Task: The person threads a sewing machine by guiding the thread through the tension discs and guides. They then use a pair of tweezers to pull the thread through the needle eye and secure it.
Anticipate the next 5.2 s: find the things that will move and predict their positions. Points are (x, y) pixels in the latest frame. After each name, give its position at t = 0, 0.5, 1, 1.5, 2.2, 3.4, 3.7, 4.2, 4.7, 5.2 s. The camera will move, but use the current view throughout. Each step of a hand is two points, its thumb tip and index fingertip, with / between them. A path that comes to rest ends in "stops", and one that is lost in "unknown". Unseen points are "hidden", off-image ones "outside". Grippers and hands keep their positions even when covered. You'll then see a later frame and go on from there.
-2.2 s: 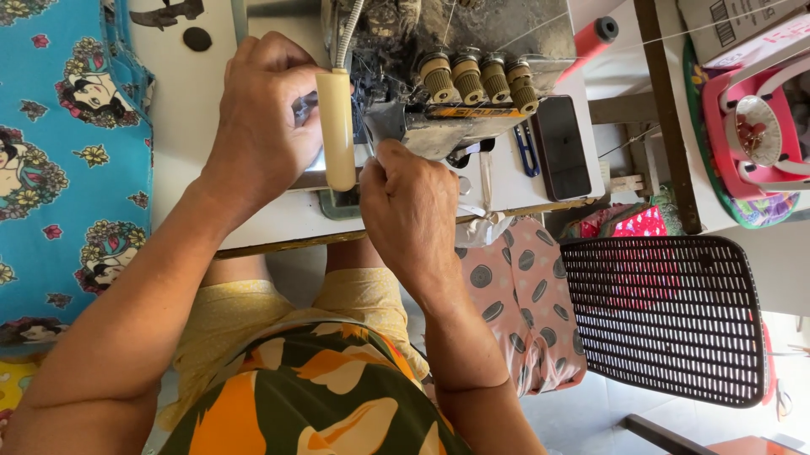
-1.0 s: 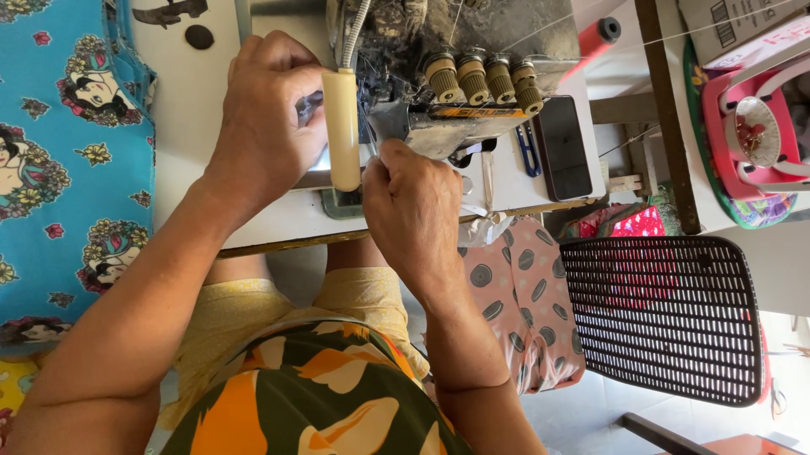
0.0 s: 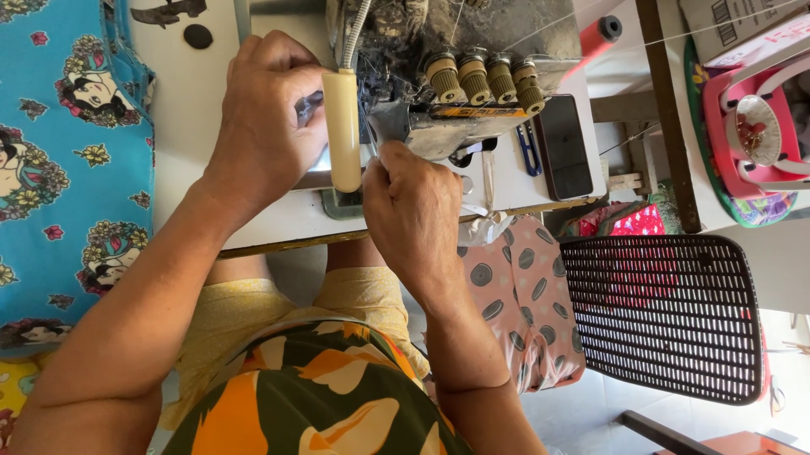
left hand: (313, 103)/(327, 97) (322, 98)/(337, 76) (340, 89)/(361, 86) (347, 87)/(356, 87) (349, 88)/(354, 90) (350, 87)/(348, 89) (345, 85)/(350, 89) (338, 86)/(351, 88) (343, 86)/(349, 88) (338, 86)/(345, 88)

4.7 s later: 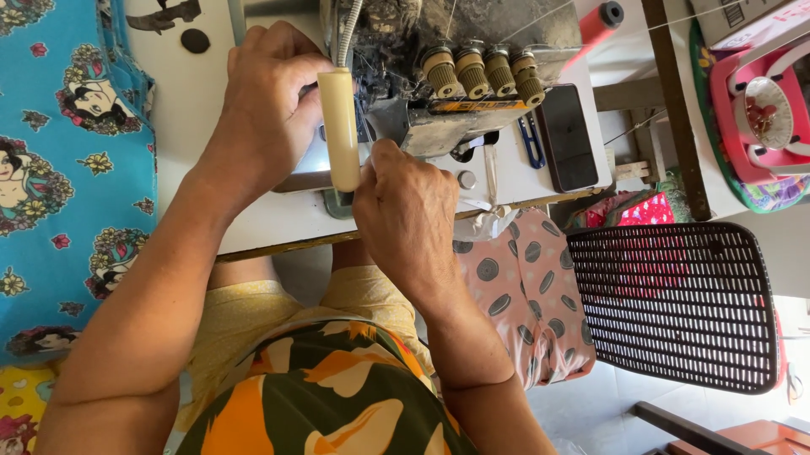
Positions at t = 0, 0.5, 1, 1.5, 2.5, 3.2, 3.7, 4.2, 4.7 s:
metal tweezers: (368, 142) (368, 142) (368, 143) (375, 157) (376, 144) (372, 137) stops
left hand: (340, 85)/(346, 88) (335, 86)/(342, 88) (332, 86)/(342, 84) (356, 113)/(354, 91) (325, 104)/(340, 82) stops
right hand: (379, 167)/(388, 191) (381, 167)/(387, 189) (379, 168)/(389, 191) (389, 192)/(394, 220) (387, 168)/(398, 198) (384, 166)/(396, 188) stops

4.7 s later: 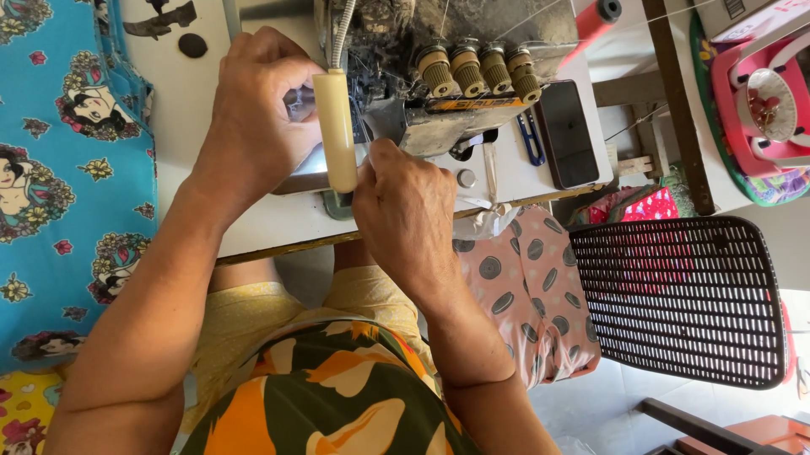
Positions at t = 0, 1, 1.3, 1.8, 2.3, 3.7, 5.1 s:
metal tweezers: (364, 139) (376, 151) (375, 149) (377, 144) (385, 147) (353, 260) (397, 240)
left hand: (319, 103)/(330, 84) (365, 112)/(355, 103) (362, 109)/(355, 103) (337, 98)/(362, 100) (317, 92)/(331, 81) (308, 265)/(323, 250) (352, 220)/(351, 227)
right hand: (381, 165)/(389, 191) (392, 181)/(386, 195) (388, 180)/(394, 208) (396, 180)/(397, 208) (400, 182)/(401, 214) (312, 272)/(313, 267) (365, 230)/(369, 224)

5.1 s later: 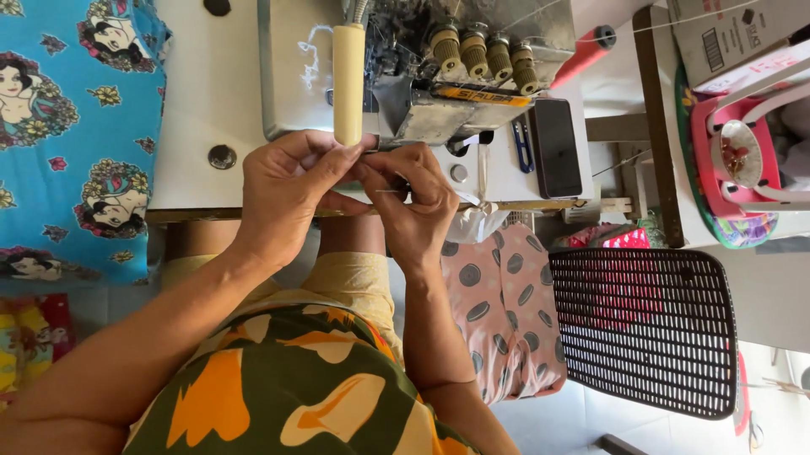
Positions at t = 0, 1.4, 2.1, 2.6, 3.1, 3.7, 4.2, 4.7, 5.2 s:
metal tweezers: (390, 181) (396, 115) (399, 107) (387, 100) (389, 105) (397, 96) (394, 90) (385, 90) (380, 91)
white sewing thread: (383, 191) (390, 110) (392, 100) (375, 75) (377, 86) hidden hidden hidden hidden
left hand: (351, 152)/(349, 161) (370, 61)/(384, 69) (360, 60)/(382, 75) (344, 48)/(362, 52) (359, 61)/(371, 68) (324, 67)/(356, 39) (375, 78)/(362, 46) (326, 65)/(350, 51) (333, 63)/(355, 53)
right hand: (362, 167)/(366, 160) (402, 142)/(405, 121) (407, 137)/(402, 140) (399, 143)/(401, 121) (397, 142)/(403, 125) (409, 138)/(407, 152) (398, 128)/(410, 164) (391, 125)/(405, 161) (389, 119)/(401, 153)

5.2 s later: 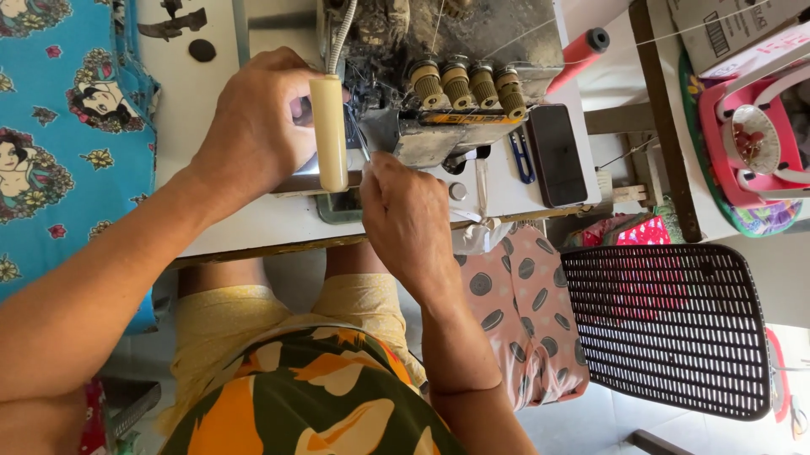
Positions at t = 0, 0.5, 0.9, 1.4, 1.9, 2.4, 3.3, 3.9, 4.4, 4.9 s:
left hand: (315, 114)/(336, 101) (307, 117)/(325, 111) (304, 117)/(312, 121) (305, 119)/(313, 122) (304, 116)/(320, 116) (314, 117)/(335, 109) (311, 117)/(324, 116) (308, 118)/(312, 121) stops

